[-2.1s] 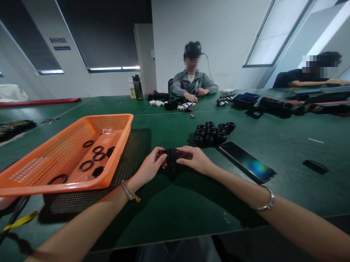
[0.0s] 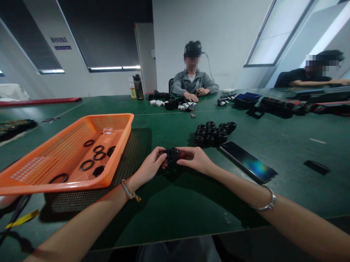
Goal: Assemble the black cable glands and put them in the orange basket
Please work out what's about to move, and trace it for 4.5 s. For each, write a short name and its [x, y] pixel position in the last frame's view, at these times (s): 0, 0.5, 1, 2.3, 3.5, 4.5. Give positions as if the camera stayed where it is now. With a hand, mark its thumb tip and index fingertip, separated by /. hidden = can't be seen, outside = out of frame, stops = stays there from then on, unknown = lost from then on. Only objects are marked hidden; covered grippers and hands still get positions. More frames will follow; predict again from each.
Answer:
left hand: [166, 154]/[167, 153] [167, 155]/[167, 153] [167, 155]/[167, 154] [168, 158]/[168, 154] [171, 166]/[172, 153] [173, 165]/[174, 154]
right hand: [176, 163]/[171, 151] [177, 162]/[173, 149] [176, 159]/[172, 151] [176, 159]/[173, 153] [174, 160]/[171, 159] [175, 165]/[171, 153]

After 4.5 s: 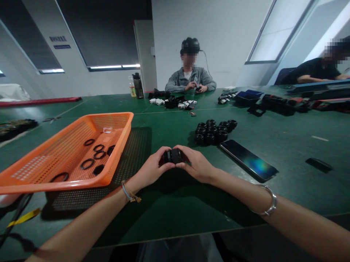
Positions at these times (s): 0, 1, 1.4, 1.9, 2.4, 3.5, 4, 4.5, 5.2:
black cable gland: [173, 156] [170, 159] [171, 158] [171, 153] [187, 144] [192, 141] [197, 137] stops
black cable gland: [99, 170] [99, 170] [99, 170] [99, 170] [99, 170] [99, 170] [93, 168] [133, 160] [172, 153]
left hand: [173, 164]/[174, 153] [160, 150]/[168, 157] [161, 152]/[167, 161] [163, 147]/[168, 154] [167, 154]/[166, 148] [114, 154]/[113, 158] [113, 141]/[110, 147] unknown
right hand: [175, 163]/[171, 152] [168, 167]/[166, 155] [170, 164]/[168, 155] [174, 161]/[169, 146] [183, 146]/[184, 139] [189, 144]/[188, 133] [188, 144]/[186, 135] [184, 144]/[180, 138] [177, 158]/[171, 148]

